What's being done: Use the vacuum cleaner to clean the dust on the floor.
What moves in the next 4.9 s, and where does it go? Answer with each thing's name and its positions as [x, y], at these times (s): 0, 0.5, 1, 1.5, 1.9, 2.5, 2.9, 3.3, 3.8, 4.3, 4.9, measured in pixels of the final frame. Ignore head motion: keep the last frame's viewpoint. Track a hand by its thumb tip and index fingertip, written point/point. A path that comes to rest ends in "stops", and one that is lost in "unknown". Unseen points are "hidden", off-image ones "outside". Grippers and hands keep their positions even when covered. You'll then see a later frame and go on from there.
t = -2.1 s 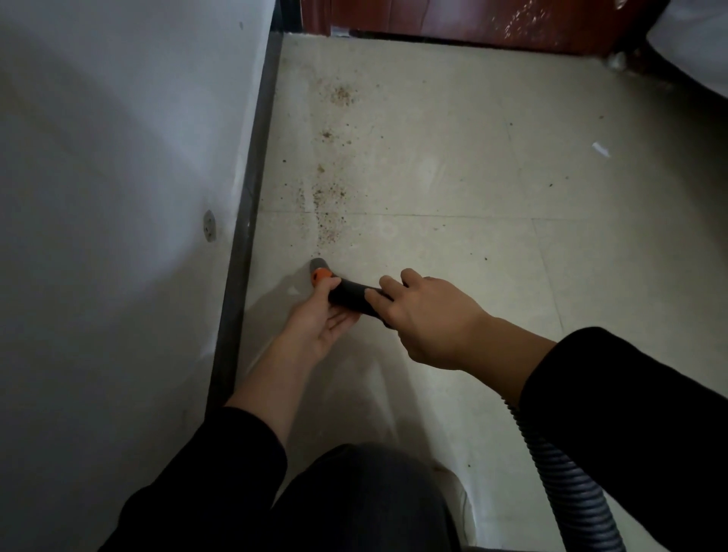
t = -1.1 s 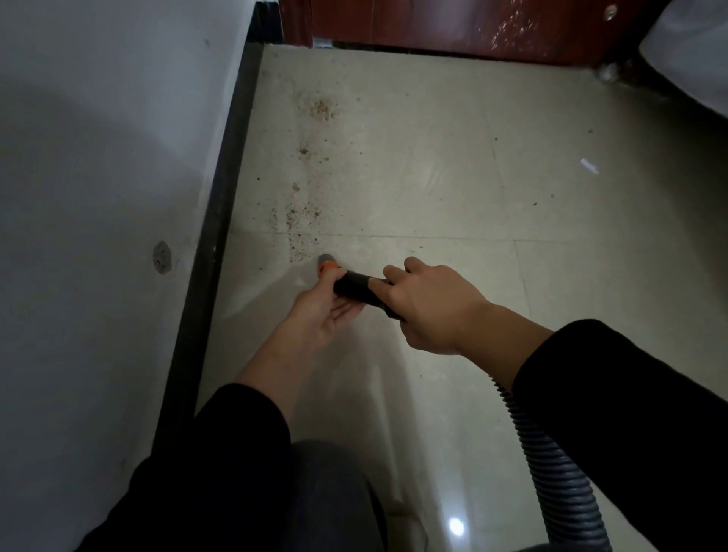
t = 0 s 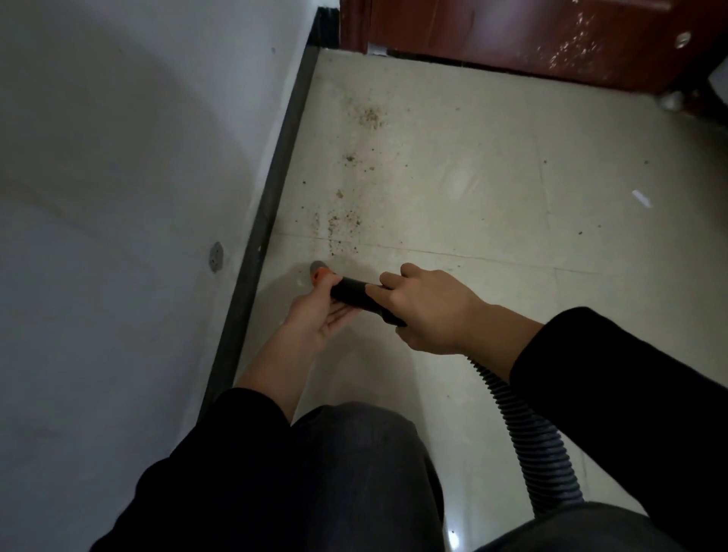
black vacuum hose with orange and gray nozzle: [354, 294] [318, 294] [317, 283] [353, 285] [379, 286] [422, 284] [437, 282] [395, 274] [354, 270] [315, 264] [318, 255]
left hand: [343, 275]/[348, 288] [305, 275]/[313, 287] [308, 266]/[313, 277] [342, 266]/[346, 278] [368, 268]/[369, 281] [414, 266]/[411, 280] [430, 262]/[424, 276] [386, 254]/[383, 270] [344, 252]/[346, 266] [303, 244]/[300, 261] [308, 240]/[306, 251]
right hand: [393, 312]/[369, 284] [352, 312]/[327, 281] [351, 305]/[330, 273] [389, 307]/[369, 275] [416, 309]/[397, 279] [458, 315]/[441, 281] [471, 314]/[456, 277] [430, 300]/[413, 267] [390, 293]/[370, 261] [351, 285]/[331, 255] [356, 276]/[335, 244]

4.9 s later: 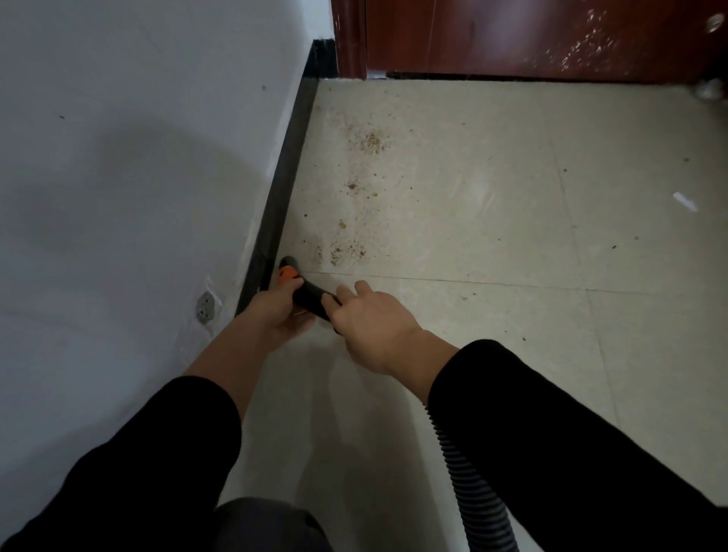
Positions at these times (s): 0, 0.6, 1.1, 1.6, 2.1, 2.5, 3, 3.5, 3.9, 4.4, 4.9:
black vacuum hose with orange and gray nozzle: [312, 298] [378, 297] [422, 292] [421, 275] [389, 268] [367, 270] [331, 267] [321, 259] [350, 261] [387, 261] [426, 258]
left hand: [302, 282]/[303, 291] [366, 278]/[368, 295] [410, 275]/[411, 290] [406, 261]/[413, 275] [373, 253]/[380, 270] [349, 255]/[356, 273] [315, 246]/[323, 268] [308, 245]/[311, 263] [336, 243]/[340, 264] [374, 242]/[376, 263] [412, 241]/[413, 261]
right hand: [351, 322]/[327, 287] [418, 322]/[395, 288] [459, 323]/[437, 285] [458, 302]/[432, 266] [424, 287]/[396, 253] [399, 287]/[370, 254] [362, 282]/[337, 252] [350, 274]/[326, 241] [380, 275]/[359, 245] [418, 279]/[400, 251] [457, 276]/[441, 248]

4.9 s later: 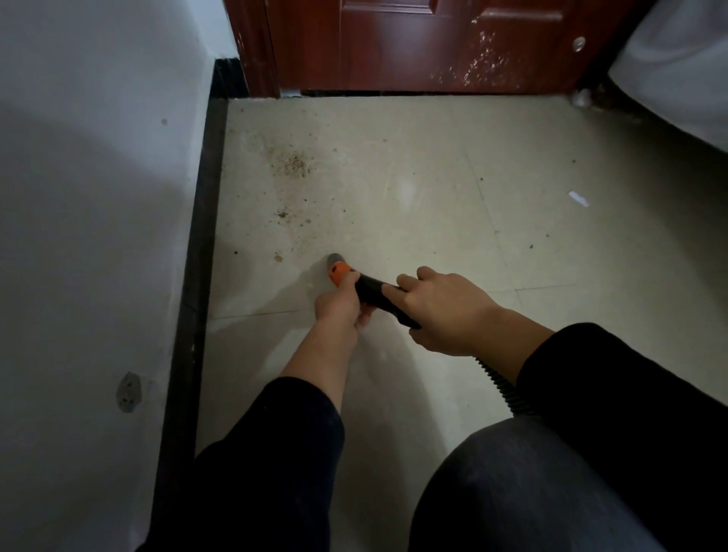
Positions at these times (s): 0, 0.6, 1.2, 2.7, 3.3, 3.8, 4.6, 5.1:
black vacuum hose with orange and gray nozzle: [372, 293] [328, 288] [289, 291] [311, 271] [353, 264] [353, 252] [314, 253] [295, 252]
left hand: [355, 274]/[360, 294] [312, 272]/[316, 288] [274, 275]/[279, 290] [302, 250]/[303, 269] [347, 244]/[348, 265] [345, 233]/[346, 252] [304, 229]/[299, 254] [286, 230]/[283, 251]
right hand: [406, 311]/[386, 283] [364, 307]/[340, 277] [324, 310]/[299, 278] [337, 293]/[323, 267] [380, 287]/[366, 263] [377, 276]/[364, 248] [336, 277]/[320, 244] [320, 272]/[301, 241]

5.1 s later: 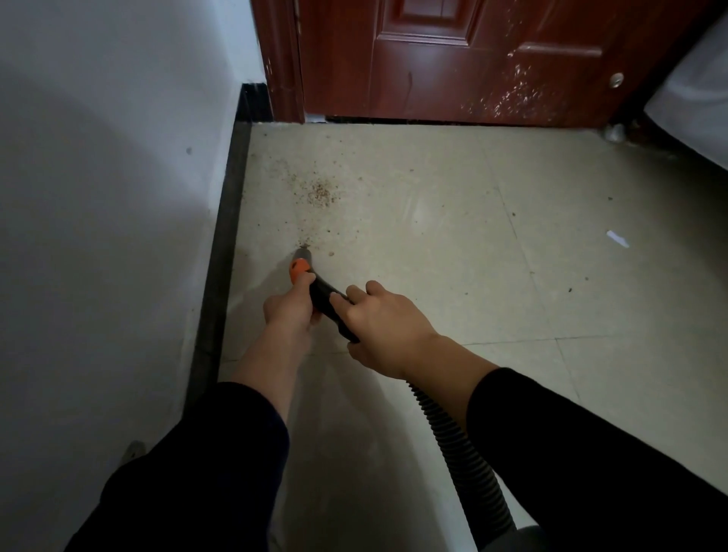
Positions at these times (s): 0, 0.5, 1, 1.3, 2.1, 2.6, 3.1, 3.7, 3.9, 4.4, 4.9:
black vacuum hose with orange and gray nozzle: [323, 297] [325, 286] [303, 305] [291, 307] [288, 311] [322, 341] [370, 312] [410, 273] [413, 256] [415, 237] [380, 234]
left hand: [312, 271]/[307, 291] [313, 262]/[308, 280] [291, 272]/[292, 296] [279, 279]/[279, 301] [274, 281]/[270, 304] [297, 303]/[300, 332] [348, 278]/[339, 299] [392, 255]/[393, 269] [393, 238]/[396, 257] [392, 222]/[397, 240] [357, 221]/[361, 238]
right hand: [354, 326]/[333, 289] [353, 313]/[334, 278] [332, 336]/[314, 301] [320, 336]/[299, 298] [320, 338]/[294, 301] [357, 380]/[331, 334] [393, 353]/[405, 326] [442, 311]/[441, 287] [449, 290]/[444, 267] [451, 266]/[445, 245] [413, 258]/[408, 237]

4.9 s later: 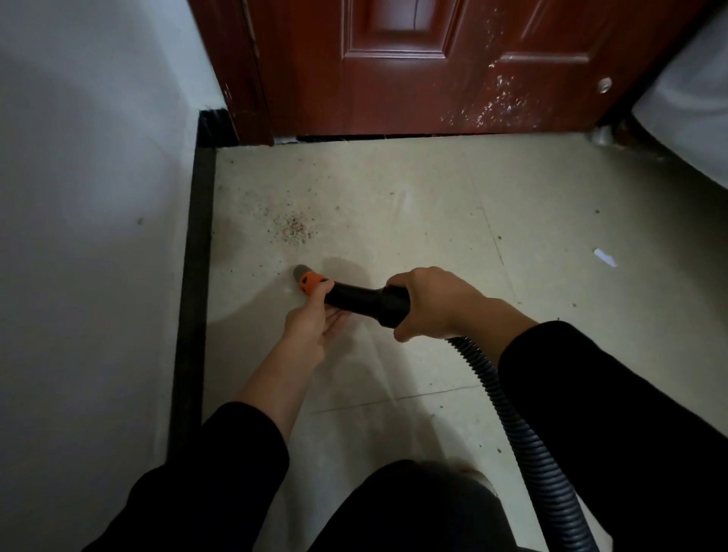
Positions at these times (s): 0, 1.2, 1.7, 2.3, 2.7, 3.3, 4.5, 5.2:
black vacuum hose with orange and gray nozzle: [358, 299] [357, 314] [338, 312] [366, 296] [396, 286] [382, 252] [310, 296] [269, 306]
left hand: [334, 282]/[340, 297] [333, 294]/[340, 307] [314, 292]/[322, 303] [346, 277]/[352, 290] [376, 264]/[382, 278] [367, 229]/[370, 245] [291, 276]/[296, 290] [250, 287]/[260, 299]
right hand: [394, 334]/[388, 308] [394, 336]/[379, 312] [371, 332]/[356, 307] [400, 318]/[387, 292] [430, 311]/[420, 287] [408, 276]/[403, 252] [342, 318]/[328, 294] [300, 330]/[285, 300]

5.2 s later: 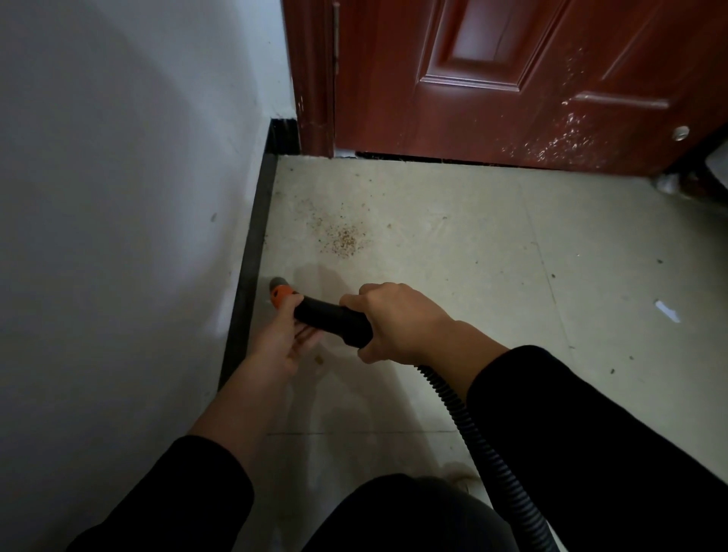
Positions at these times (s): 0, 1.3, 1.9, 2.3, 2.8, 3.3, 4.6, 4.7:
black vacuum hose with orange and gray nozzle: [324, 318] [419, 289] [435, 278] [428, 268] [397, 273] [394, 266] stops
left hand: [306, 296]/[312, 309] [398, 264]/[400, 279] [418, 254]/[417, 270] [410, 247]/[410, 264] [378, 251]/[381, 267] [375, 246]/[378, 261] [369, 246]/[375, 259] [375, 248]/[379, 260]
right hand: [357, 348]/[344, 314] [448, 320]/[441, 296] [465, 308]/[458, 286] [459, 298]/[451, 275] [429, 300]/[419, 279] [427, 291]/[417, 272] [415, 293]/[409, 273] [419, 295]/[415, 276]

